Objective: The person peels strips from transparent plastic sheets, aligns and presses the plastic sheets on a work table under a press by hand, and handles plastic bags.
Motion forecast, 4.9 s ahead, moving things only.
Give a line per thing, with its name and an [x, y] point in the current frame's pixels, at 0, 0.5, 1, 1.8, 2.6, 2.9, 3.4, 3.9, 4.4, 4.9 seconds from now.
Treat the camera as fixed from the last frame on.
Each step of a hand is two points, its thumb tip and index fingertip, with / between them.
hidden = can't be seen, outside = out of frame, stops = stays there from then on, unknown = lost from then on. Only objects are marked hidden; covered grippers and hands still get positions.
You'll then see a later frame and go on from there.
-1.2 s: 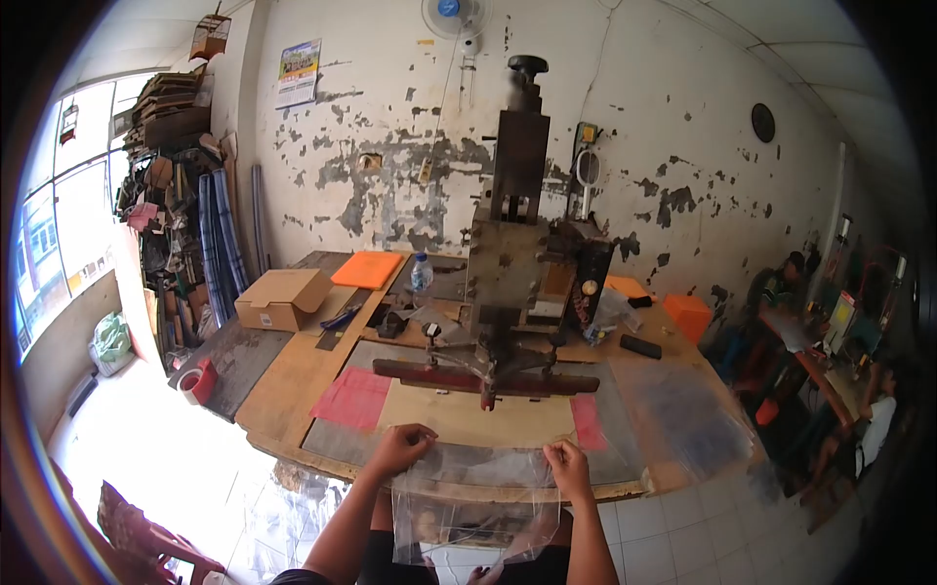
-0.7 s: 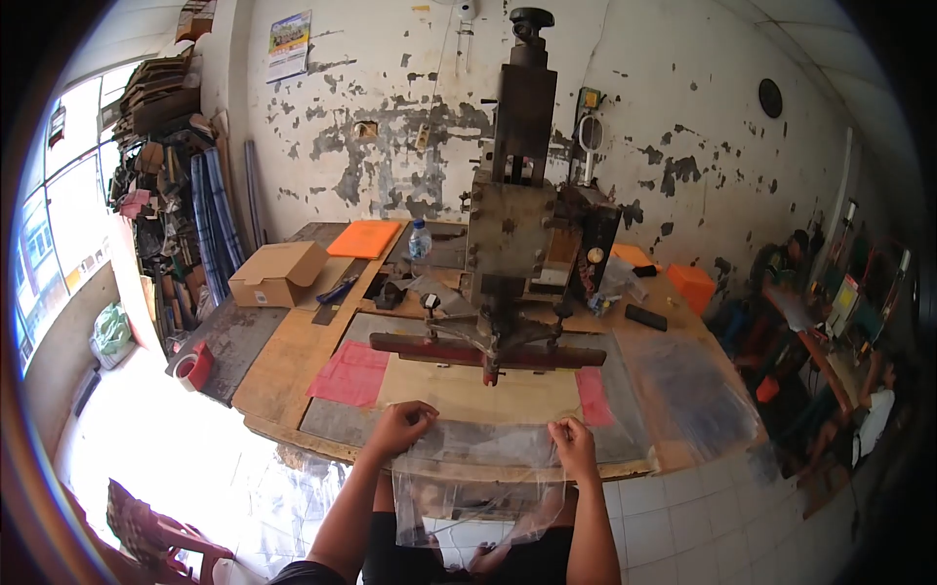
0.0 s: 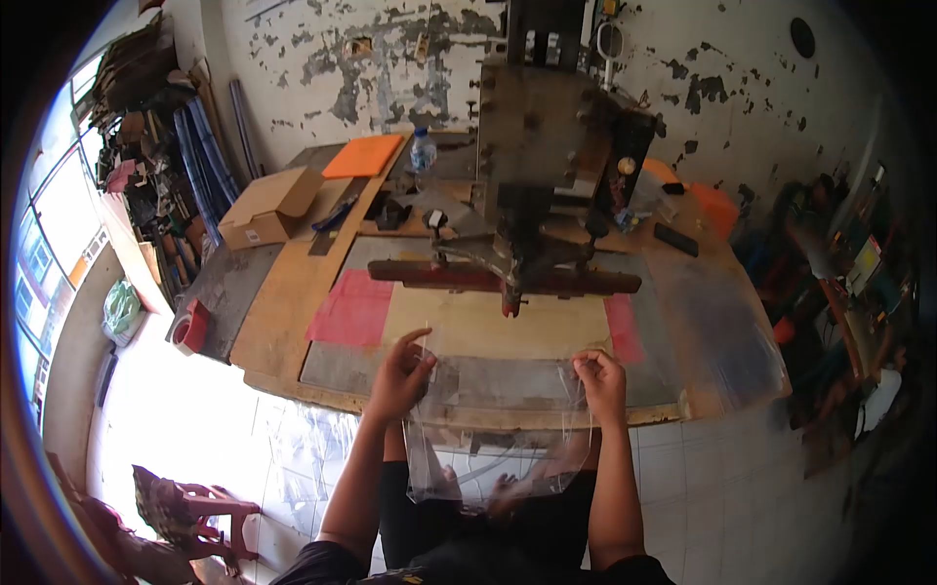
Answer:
left hand: [433, 361]/[429, 334] [434, 360]/[428, 328] [431, 356]/[421, 322] [431, 355]/[423, 328] [428, 356]/[420, 328] [428, 354]/[419, 327] [423, 349]/[427, 336] [430, 365]/[433, 337] [432, 358]/[431, 351] [409, 342]/[412, 346]
right hand: [576, 361]/[575, 361] [575, 359]/[574, 359] [579, 361]/[576, 357] [581, 361]/[579, 356] [575, 372]/[586, 342] [576, 371]/[583, 346] [566, 374]/[572, 363] [591, 356]/[589, 355] [590, 356]/[585, 353] [590, 359]/[586, 348]

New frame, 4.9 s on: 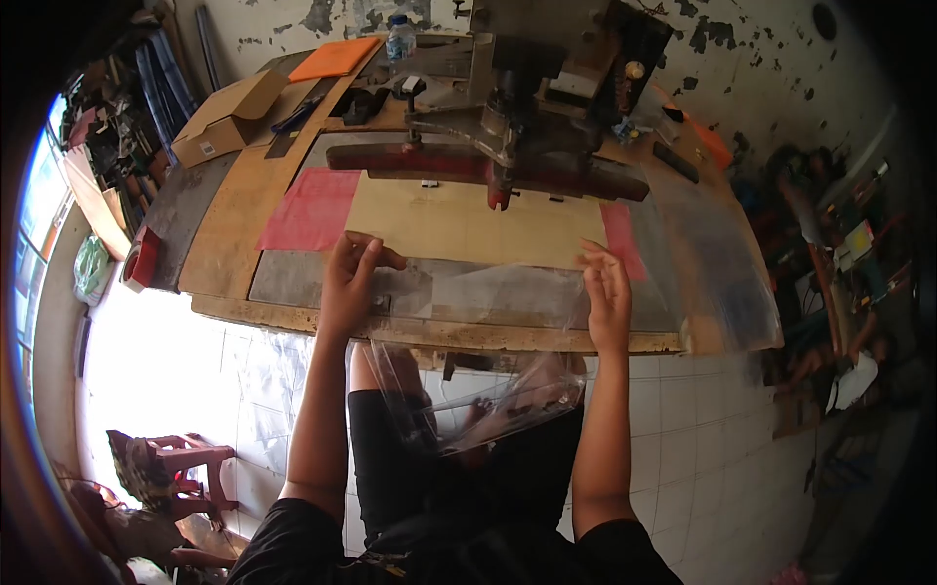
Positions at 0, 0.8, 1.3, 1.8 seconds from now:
transparent plastic bag: [476, 351] [480, 365] [457, 415] [453, 440]
left hand: [372, 239]/[375, 245] [406, 304]/[392, 279] [502, 446]/[503, 432] [507, 454]/[503, 443]
right hand: [594, 268]/[588, 255] [557, 317]/[563, 306] [527, 442]/[549, 383] [498, 488]/[534, 421]

